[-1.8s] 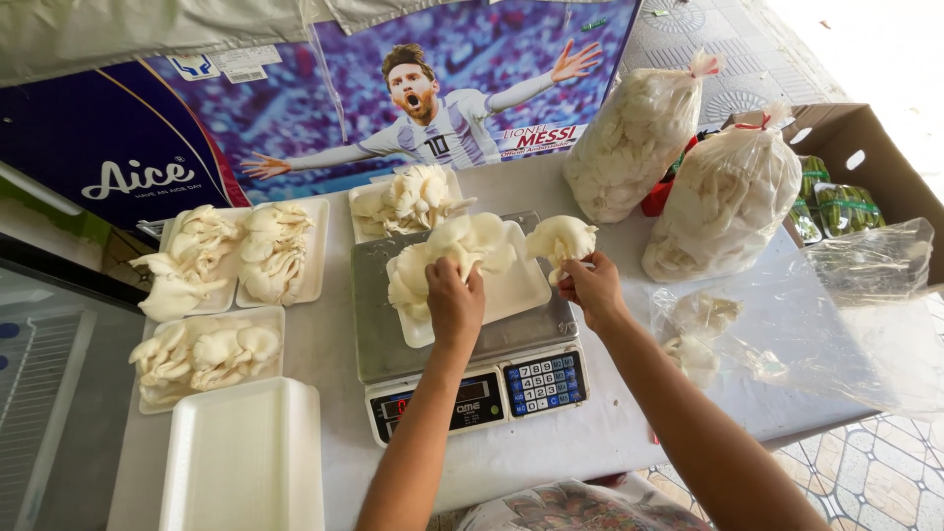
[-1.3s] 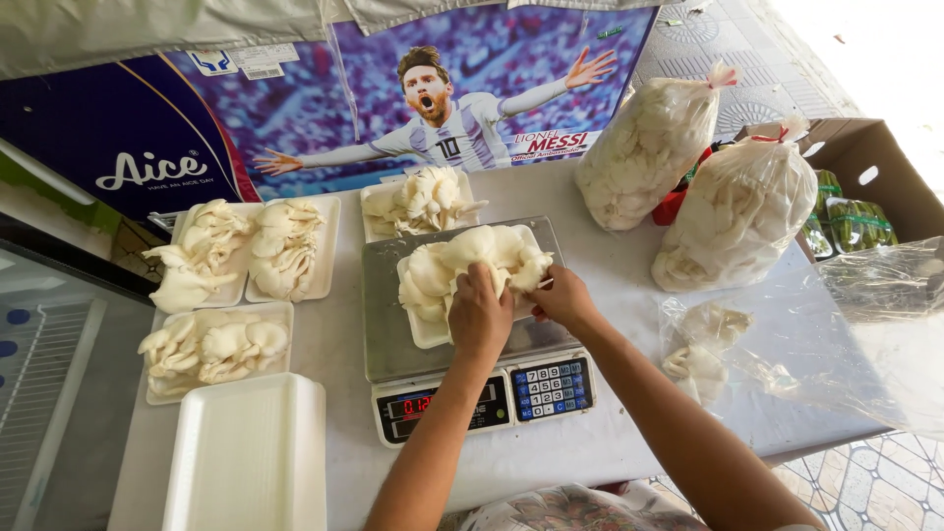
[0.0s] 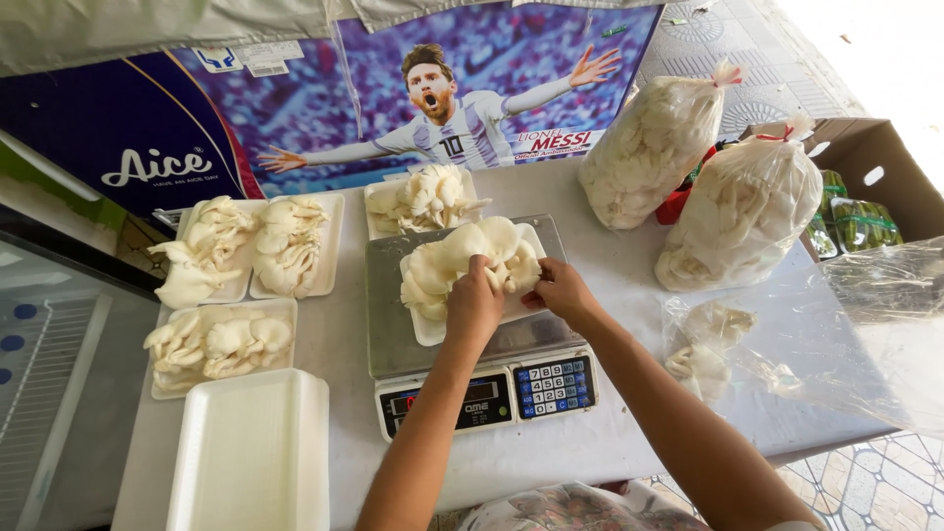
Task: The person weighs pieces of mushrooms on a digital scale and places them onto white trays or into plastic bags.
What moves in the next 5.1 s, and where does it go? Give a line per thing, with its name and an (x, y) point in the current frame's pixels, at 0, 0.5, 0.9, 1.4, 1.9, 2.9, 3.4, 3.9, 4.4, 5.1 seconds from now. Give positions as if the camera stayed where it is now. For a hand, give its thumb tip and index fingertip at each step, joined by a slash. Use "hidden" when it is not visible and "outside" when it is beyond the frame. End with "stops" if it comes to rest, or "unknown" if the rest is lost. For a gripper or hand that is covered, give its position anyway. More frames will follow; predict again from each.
oyster mushroom clump: (717, 324) (717, 324) (717, 324) (717, 324) (690, 324) (702, 321) (879, 355) (934, 358) (461, 275) (392, 264)
left hand: (496, 288)/(489, 267) (414, 266)/(409, 263) (207, 424)/(212, 509) (621, 344)/(609, 354) (629, 330)/(640, 304) (633, 302)/(632, 302) (608, 299)/(617, 306) (708, 342)/(689, 303) (473, 286)/(450, 283) (400, 262)/(393, 269)
right hand: (539, 284)/(530, 266) (726, 286)/(702, 266) unknown

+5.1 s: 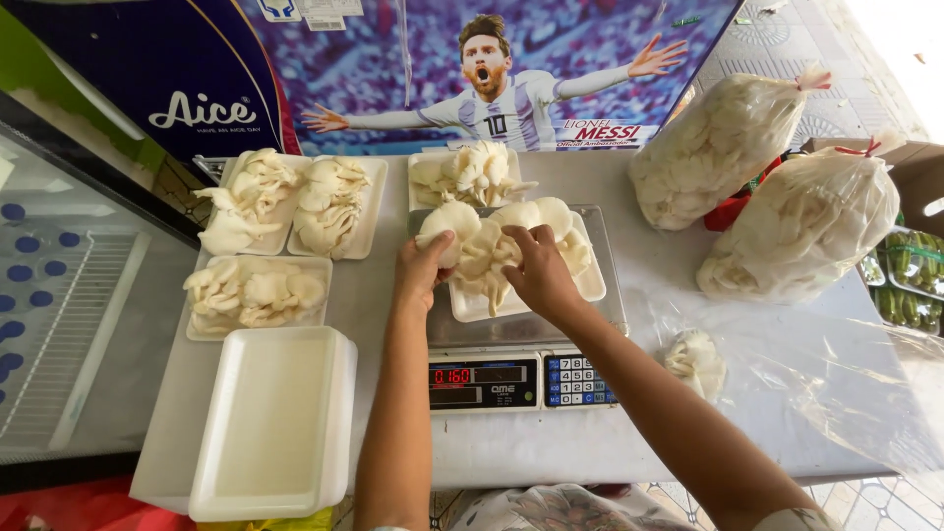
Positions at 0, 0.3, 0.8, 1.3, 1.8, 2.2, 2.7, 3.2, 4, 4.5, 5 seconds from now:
clear plastic bag: (797, 376) (797, 376) (797, 376) (797, 376) (797, 376) (797, 376) (797, 376) (797, 376) (778, 371) (815, 418) (798, 398)
large oyster mushroom cluster: (509, 240) (508, 239) (527, 240) (528, 236) (535, 227) (535, 229) (522, 237) stops
oyster mushroom clump: (447, 232) (435, 244) (470, 245) (481, 244) (482, 240) (486, 243) stops
fan-shaped oyster mushroom: (695, 361) (695, 361) (695, 361) (695, 361) (695, 361) (695, 361) (695, 361) (695, 361) (695, 361) (708, 354) (801, 444)
left hand: (453, 232)/(441, 238) (435, 251)/(424, 251) (467, 254)/(451, 237) (476, 252)/(460, 234) (519, 256)/(502, 233) (503, 265)/(500, 237) (411, 231)/(415, 221) (196, 359)/(194, 408) (666, 363)/(648, 336) (681, 344)/(680, 342) (653, 307)/(647, 306)
right hand: (509, 270)/(507, 231) (509, 256)/(504, 250) (502, 293)/(500, 286) (507, 282)/(500, 271) (532, 252)/(541, 246) (535, 248)/(545, 246) (582, 247)/(585, 233) (841, 300)/(802, 272) (706, 339)/(693, 325) (697, 368)/(689, 346) (859, 450)/(865, 433)

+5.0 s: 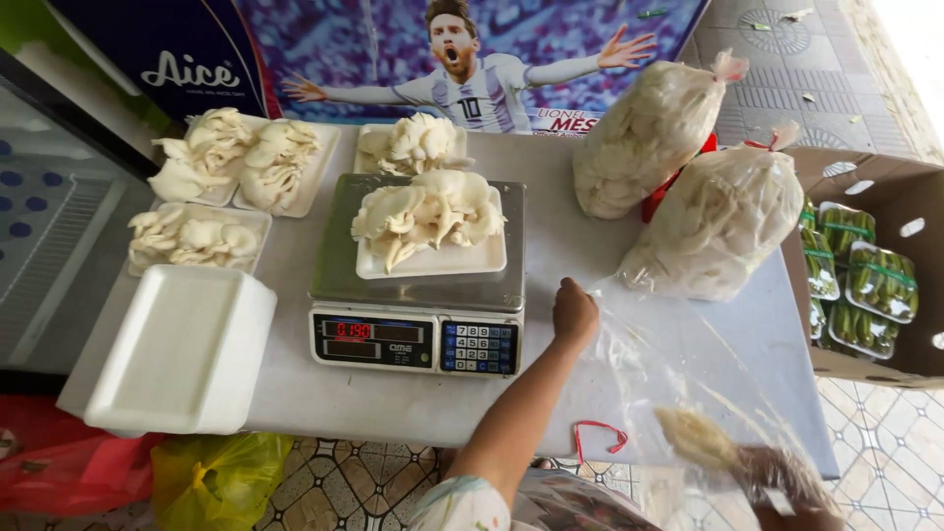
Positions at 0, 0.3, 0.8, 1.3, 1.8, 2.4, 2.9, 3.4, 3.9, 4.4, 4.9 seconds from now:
clear plastic bag: (693, 391) (694, 383) (604, 365) stops
large oyster mushroom cluster: (445, 204) (445, 204) (445, 204) (445, 204) (445, 204) (445, 204) (445, 204) (445, 204) (445, 204) (463, 210) (461, 209)
fan-shaped oyster mushroom: (698, 438) (657, 373) (569, 228) (449, 189) (454, 199) (425, 183) (404, 131) (503, 153) (506, 185) (521, 238) (517, 242)
single flat oyster mushroom: hidden hidden (417, 206) (369, 196) (367, 193) (276, 126) (385, 130) (490, 149) (495, 181) (513, 234) (509, 238)
left hand: (578, 292)/(574, 291) (578, 290)/(569, 287) (453, 232)/(448, 206) (380, 222)/(373, 220) (380, 215)/(370, 215) (299, 172)/(285, 169) (388, 189)/(382, 187) (426, 235)/(407, 200) (413, 245)/(405, 210) (461, 260)/(450, 249) (474, 265)/(462, 252)

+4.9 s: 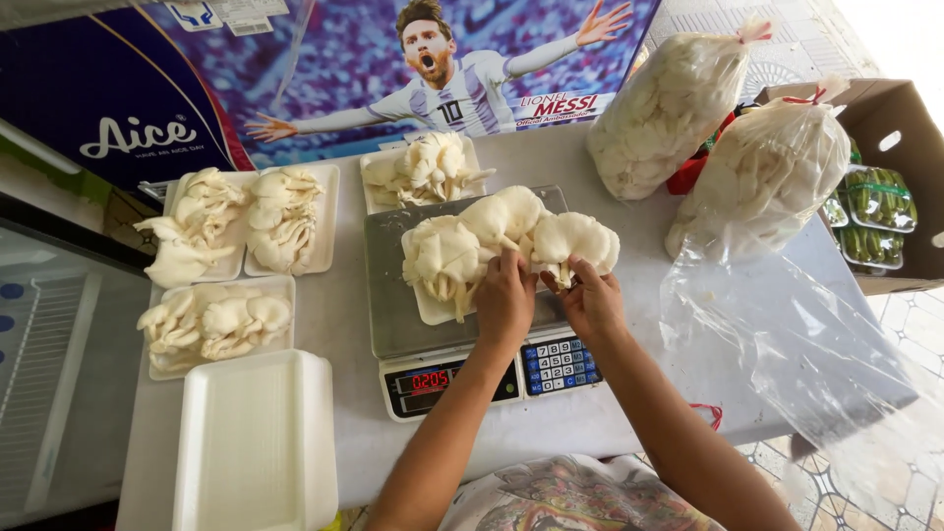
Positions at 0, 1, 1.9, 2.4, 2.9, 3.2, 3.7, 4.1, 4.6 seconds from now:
fan-shaped oyster mushroom: (575, 243) (575, 223) (569, 227) (609, 219) (610, 218) (605, 220) (588, 225) (530, 257) (270, 414)
single flat oyster mushroom: (566, 242) (568, 222) (561, 225) (602, 217) (603, 217) (598, 218) (581, 224) (523, 259) (266, 414)
left hand: (536, 278)/(522, 268) (489, 299)/(470, 296) (519, 269)/(512, 277) (523, 268)/(511, 274) (443, 283)/(421, 276) (452, 288)/(432, 279) (480, 304)/(459, 302) (490, 334)/(455, 307) (264, 429)/(256, 433)
right hand: (572, 253)/(580, 248) (572, 232)/(586, 223) (565, 237)/(573, 229) (607, 229)/(617, 224) (608, 229)/(619, 224) (600, 231)/(612, 226) (584, 234)/(599, 223) (527, 279)/(535, 257) (430, 391)/(422, 365)

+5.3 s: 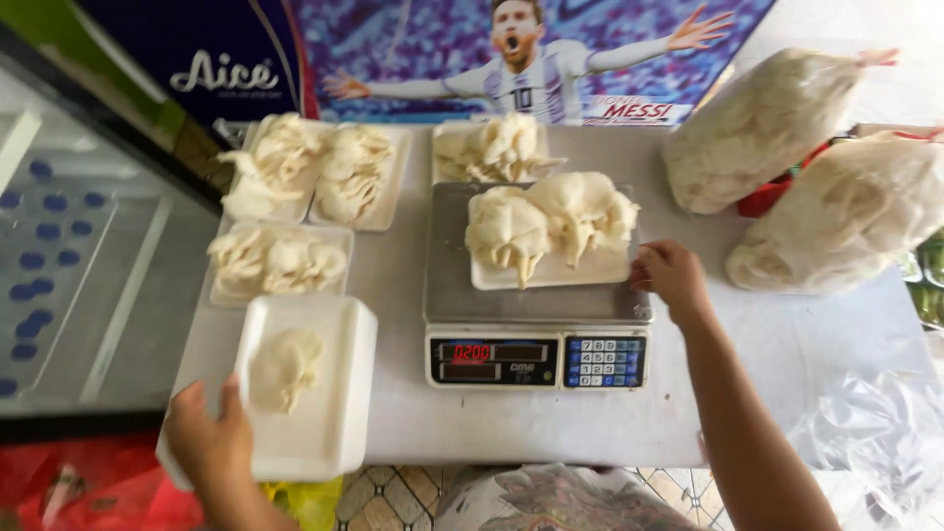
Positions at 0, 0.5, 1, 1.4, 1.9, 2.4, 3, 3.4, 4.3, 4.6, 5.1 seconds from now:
white foam tray: (550, 245) (548, 241) (554, 225) (542, 219) (614, 112) (610, 128) (606, 143) (597, 153) (609, 150) stops
large oyster mushroom cluster: (581, 211) (574, 207) (594, 193) (585, 182) (662, 88) (640, 125) (625, 150) stops
oyster mushroom clump: (507, 229) (503, 230) (511, 210) (498, 199) (576, 77) (588, 96) (590, 112) (592, 118) (599, 132) (596, 135) (598, 128)
right hand: (643, 255)/(637, 257) (615, 248)/(618, 245) (627, 247)/(631, 243) (620, 235)/(625, 231) (662, 158)/(667, 144) (632, 171)/(638, 169) (616, 182)/(619, 185) (617, 214)/(613, 217) (590, 178)/(590, 180) (583, 189)/(579, 174) (583, 183)/(589, 179)

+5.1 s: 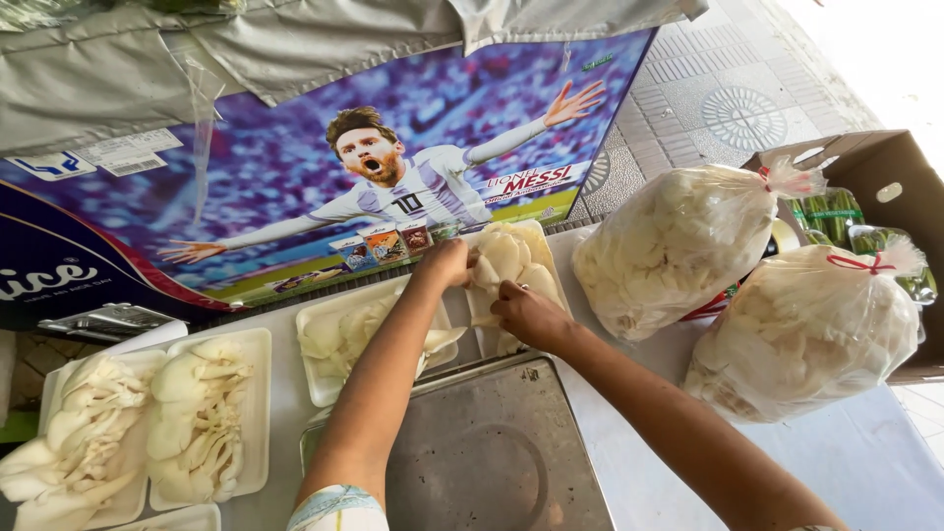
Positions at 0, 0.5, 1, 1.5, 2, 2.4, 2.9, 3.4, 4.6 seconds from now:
white foam tray: (170, 521) (170, 521) (170, 521) outside outside outside outside outside (464, 436)
large oyster mushroom cluster: (534, 289) (533, 297) (530, 319) stops
fan-shaped oyster mushroom: outside outside outside outside outside outside outside outside (474, 472)
single flat oyster mushroom: outside outside outside outside outside outside outside outside (472, 525)
left hand: (472, 284)/(463, 272) (475, 298)/(468, 283) outside outside outside outside outside outside (465, 510)/(461, 482)
right hand: (501, 325)/(506, 319) (509, 313)/(501, 293) (652, 413)/(640, 435) outside outside outside outside outside (569, 510)/(569, 492)

